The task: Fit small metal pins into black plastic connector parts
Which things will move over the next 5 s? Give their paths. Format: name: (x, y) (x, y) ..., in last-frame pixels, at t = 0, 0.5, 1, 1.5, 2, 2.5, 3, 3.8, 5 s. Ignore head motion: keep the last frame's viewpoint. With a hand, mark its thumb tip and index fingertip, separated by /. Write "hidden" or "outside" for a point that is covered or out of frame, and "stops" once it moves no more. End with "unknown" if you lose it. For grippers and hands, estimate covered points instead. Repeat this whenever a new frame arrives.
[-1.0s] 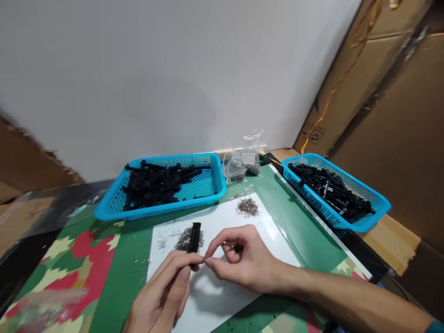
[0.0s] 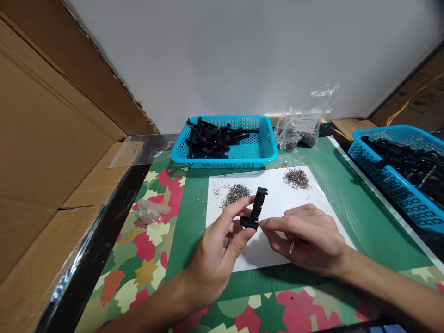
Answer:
black plastic connector part: (256, 209) (258, 212) (259, 212) (265, 217) (260, 217) (262, 224) (260, 228) (260, 230) (265, 220)
thin metal rod tool: (291, 247) (294, 255) (286, 242) (292, 230) (283, 218) (275, 206) (275, 205) (272, 213) (278, 213)
left hand: (249, 227)/(253, 199) (251, 231)/(256, 201) (248, 228)/(256, 203) (253, 221)/(259, 197) (255, 229)/(254, 220) (258, 234)/(257, 226) (258, 235)/(257, 232) (258, 234)/(257, 236) (248, 230)/(254, 222)
right hand: (270, 228)/(260, 232) (269, 234)/(260, 240) (269, 231)/(258, 233) (270, 223)/(264, 227) (280, 200)/(265, 203) (272, 197)/(267, 217) (266, 219)/(264, 225) (267, 224)/(264, 232) (270, 220)/(265, 218)

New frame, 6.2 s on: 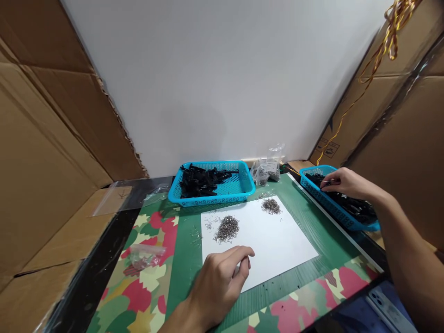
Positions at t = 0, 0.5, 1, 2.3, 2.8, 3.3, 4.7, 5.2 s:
black plastic connector part: hidden hidden hidden (228, 219) (228, 219) (231, 221) (240, 230) (237, 224)
thin metal rod tool: hidden hidden hidden hidden hidden hidden (263, 243) (267, 232)
left hand: (245, 259)/(256, 259) (243, 259)/(253, 259) (241, 265)/(252, 265) (231, 229)/(234, 226) (231, 229)/(235, 227) (236, 230)/(240, 229) (243, 240)/(244, 244) (240, 237)/(243, 238)
right hand: (317, 190)/(323, 191) (279, 178)/(277, 183) (222, 185)/(222, 178) (245, 226)/(245, 230) (248, 230)/(246, 234) (246, 226)/(247, 231) (247, 239)/(243, 239) (249, 232)/(246, 235)

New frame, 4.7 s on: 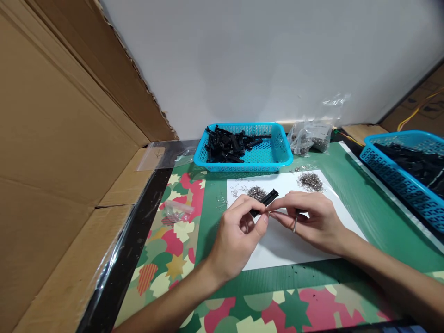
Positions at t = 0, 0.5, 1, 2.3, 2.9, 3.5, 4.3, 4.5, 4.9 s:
black plastic connector part: (265, 202) (262, 195) (266, 196) (277, 244) (279, 246) (281, 246) (287, 245) (288, 243) (290, 241)
thin metal rod tool: (295, 224) (302, 211) hidden hidden hidden (293, 231) (297, 234) (293, 236) (297, 228)
left hand: (268, 214)/(269, 218) (265, 210)/(268, 211) (268, 208)/(268, 201) (265, 206)/(269, 212) (266, 211)/(267, 218) (267, 210)/(266, 220) (270, 214)/(271, 222) stops
right hand: (274, 214)/(269, 213) (278, 207)/(273, 210) (279, 196)/(277, 198) (270, 220)/(268, 221) (272, 224)/(270, 227) (274, 224)/(272, 226) (277, 228)/(281, 235) (280, 228)/(281, 236) (279, 225)/(275, 227)

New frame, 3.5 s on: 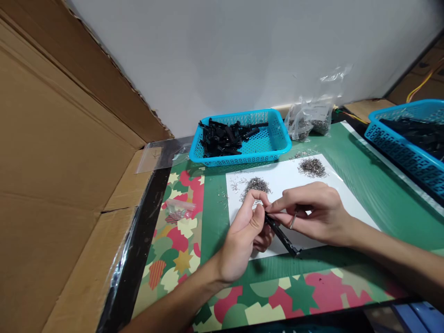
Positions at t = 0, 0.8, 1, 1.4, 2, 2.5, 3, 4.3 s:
black plastic connector part: (281, 236) (287, 234) (288, 232) (290, 230) (296, 234) (297, 233) (294, 239) (292, 239)
thin metal rod tool: (293, 220) (297, 223) (292, 225) (297, 217) (304, 217) (305, 217) (303, 217) (298, 222)
left hand: (265, 201)/(266, 211) (268, 205)/(270, 213) (270, 204)/(268, 212) (271, 203)/(270, 211) (276, 209)/(275, 214) stops
right hand: (273, 214)/(271, 217) (276, 218)/(280, 225) (279, 218)/(281, 226) (278, 215)/(274, 217) (280, 215)/(280, 218) (280, 217)/(281, 219) (280, 216)/(280, 218) (283, 218)/(286, 225)

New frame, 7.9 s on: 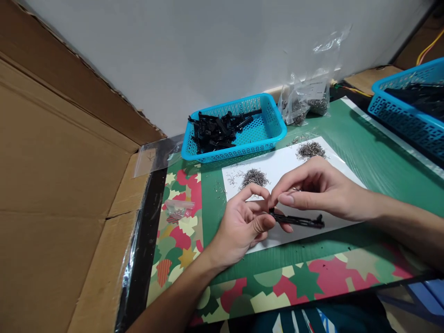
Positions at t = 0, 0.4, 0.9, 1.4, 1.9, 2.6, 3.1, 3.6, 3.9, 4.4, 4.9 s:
black plastic connector part: (296, 220) (276, 202) (281, 193) (282, 198) (277, 203) (277, 205) (277, 207) (277, 194) (272, 195) (279, 198) (279, 203)
thin metal rod tool: (294, 195) (292, 186) (289, 176) (287, 167) (284, 175) (287, 184) (288, 190) (329, 119) hidden hidden hidden
left hand: (280, 218)/(269, 205) (283, 213)/(268, 204) (274, 203)/(273, 196) (273, 208)/(275, 201) (274, 208)/(274, 204) (276, 207)/(276, 206) (274, 208)/(276, 209) (273, 206)/(268, 200) (271, 209)/(266, 203) (273, 210)/(273, 201) (274, 213)/(276, 206)
right hand: (278, 205)/(270, 213) (286, 206)/(286, 205) (285, 186)/(287, 190) (284, 152)/(283, 175) (277, 196)/(279, 197) (278, 202)/(281, 208) (282, 201)/(279, 208) (316, 122)/(319, 136) (313, 154)/(320, 157) (324, 162)/(328, 163) (322, 164)/(324, 167)

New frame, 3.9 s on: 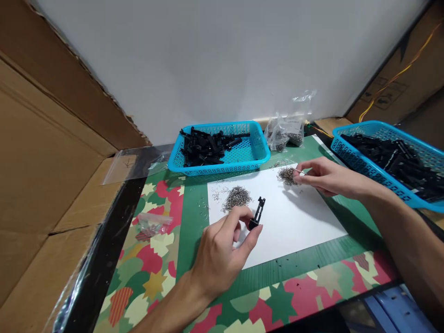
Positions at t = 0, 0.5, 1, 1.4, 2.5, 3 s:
black plastic connector part: (257, 214) (263, 217) (262, 222) (263, 223) (257, 209) (253, 206)
left hand: (255, 228)/(251, 222) (257, 229)/(258, 220) (258, 232)/(260, 226) (258, 234)/(260, 227) (265, 229)/(264, 228) (258, 221)/(257, 224)
right hand: (293, 179)/(299, 182) (301, 187)/(305, 188) (300, 189)/(302, 191) (306, 191)/(304, 194) (267, 236)/(266, 232) (260, 224)/(260, 227)

